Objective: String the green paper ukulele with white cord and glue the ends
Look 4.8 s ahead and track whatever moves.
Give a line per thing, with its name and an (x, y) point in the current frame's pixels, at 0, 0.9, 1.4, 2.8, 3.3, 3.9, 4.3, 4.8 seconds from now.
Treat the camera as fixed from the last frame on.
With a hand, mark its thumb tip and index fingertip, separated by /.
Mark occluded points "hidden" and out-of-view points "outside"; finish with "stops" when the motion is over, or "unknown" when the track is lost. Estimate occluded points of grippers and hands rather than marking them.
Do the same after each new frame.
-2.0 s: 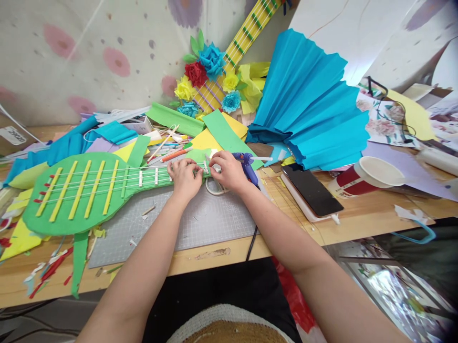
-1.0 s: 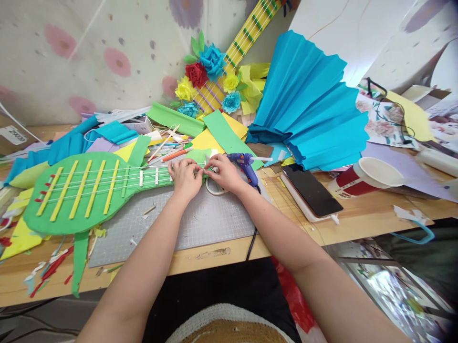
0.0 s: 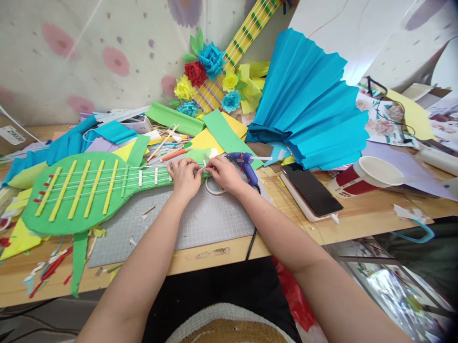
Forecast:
green paper ukulele: (111, 187) (110, 187) (110, 187) (110, 187) (110, 186) (102, 185) (93, 189) (93, 190)
white-handled scissors: (213, 183) (213, 183) (213, 183) (213, 183) (213, 183) (213, 174) (219, 173) (222, 175)
left hand: (201, 169)/(200, 172) (200, 170)/(200, 172) (198, 173)/(201, 174) (202, 171)/(201, 173) (206, 168)/(201, 164) (187, 173)/(183, 151) (188, 173)/(190, 160) (201, 170)/(198, 171)
right hand: (207, 169)/(205, 170) (212, 167)/(211, 169) (215, 166)/(213, 167) (212, 164)/(215, 160) (212, 166)/(211, 163) (213, 180)/(218, 169) (222, 178)/(228, 170) (220, 180)/(232, 175)

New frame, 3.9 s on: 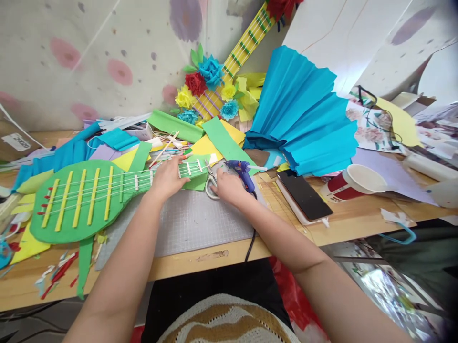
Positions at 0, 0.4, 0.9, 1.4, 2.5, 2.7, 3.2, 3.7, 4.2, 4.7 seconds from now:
green paper ukulele: (109, 192) (100, 196) (101, 197) (100, 196) (101, 196) (100, 196) (99, 195) (102, 194) (104, 194) (106, 195)
white-handled scissors: (213, 180) (218, 180) (222, 182) (217, 184) (211, 187) (216, 180) stops
blue hot glue gun: (241, 169) (241, 169) (241, 169) (241, 169) (241, 169) (241, 169) (241, 169) (242, 170) (245, 162) (224, 161)
left hand: (188, 180)/(185, 158) (189, 179)/(191, 167) (202, 176)/(199, 177) (194, 172)/(191, 168) (192, 168)/(186, 162) (189, 172)/(181, 166) (175, 196)/(177, 190) (185, 187)/(187, 167) (191, 178)/(192, 168) (198, 181)/(195, 165)
right hand: (213, 186)/(218, 175) (221, 184)/(227, 176) (219, 186)/(230, 181) (211, 197)/(227, 185) (212, 195)/(221, 188) (216, 187)/(225, 183) (213, 180)/(218, 173) (238, 181)/(250, 188) (238, 172)/(241, 172) (216, 166)/(222, 175)

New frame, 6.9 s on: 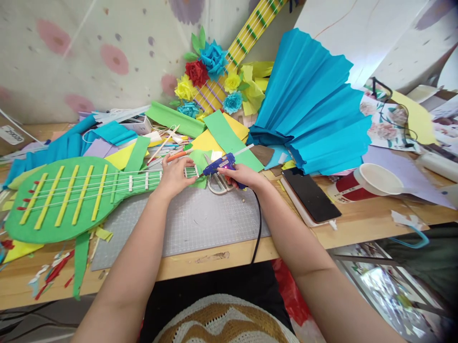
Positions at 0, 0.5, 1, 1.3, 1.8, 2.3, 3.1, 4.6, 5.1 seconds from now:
blue hot glue gun: (223, 164) (223, 164) (222, 163) (222, 163) (224, 163) (230, 158) (236, 154) (237, 152) (231, 154)
left hand: (196, 176)/(194, 164) (195, 178)/(195, 163) (194, 178)/(195, 163) (194, 176)/(195, 165) (194, 170)/(195, 165) (197, 169)/(196, 166) (197, 170)/(194, 164) (196, 171)/(192, 162) (189, 163)/(191, 161)
right hand: (214, 170)/(227, 177) (215, 168)/(228, 177) (215, 167)/(227, 176) (215, 168)/(227, 177) (218, 167)/(227, 177) (223, 162)/(230, 174) (229, 154)/(231, 167) (228, 158)/(228, 157) (223, 163)/(226, 163)

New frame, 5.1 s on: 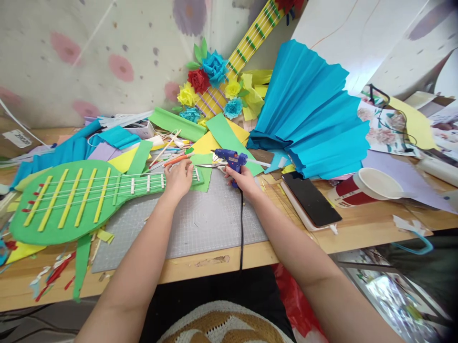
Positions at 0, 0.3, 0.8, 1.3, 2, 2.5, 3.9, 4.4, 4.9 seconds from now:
blue hot glue gun: (232, 158) (231, 159) (228, 165) (228, 166) (225, 168) (221, 171) stops
left hand: (190, 167)/(192, 164) (197, 179)/(197, 164) (194, 186)/(192, 161) (200, 179)/(201, 175) (193, 180)/(194, 172) (171, 176)/(176, 168) (184, 184)/(192, 166) (181, 182)/(186, 164) (180, 182)/(186, 164)
right hand: (224, 167)/(227, 167) (223, 167)/(226, 168) (223, 171)/(228, 181) (221, 170)/(229, 182) (219, 174)/(229, 184) (217, 179)/(226, 185) stops

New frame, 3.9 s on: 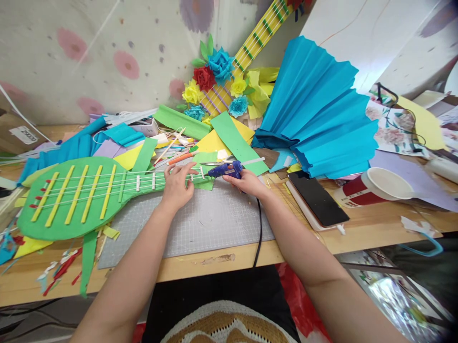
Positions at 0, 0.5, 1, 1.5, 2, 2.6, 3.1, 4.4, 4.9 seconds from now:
left hand: (189, 182)/(197, 164) (186, 179)/(191, 162) (185, 180)/(191, 162) (183, 181)/(189, 162) stops

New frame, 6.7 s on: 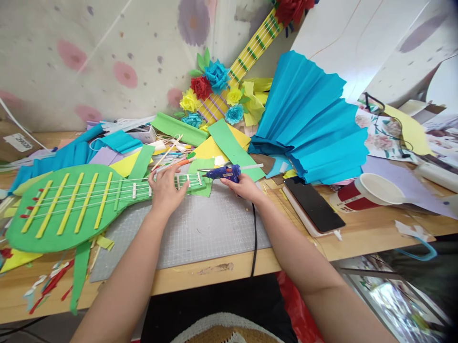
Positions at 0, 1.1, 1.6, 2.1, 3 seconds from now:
blue hot glue gun: (225, 172) (228, 171) (226, 174) (218, 172) (212, 164)
left hand: (186, 181)/(182, 168) (197, 188)/(197, 174) (196, 190)/(196, 173) (184, 188)/(186, 167) (175, 186)/(174, 166)
right hand: (220, 179)/(225, 184) (223, 177)/(232, 186) (221, 182)/(229, 187) (215, 181)/(227, 184) (208, 177)/(224, 177)

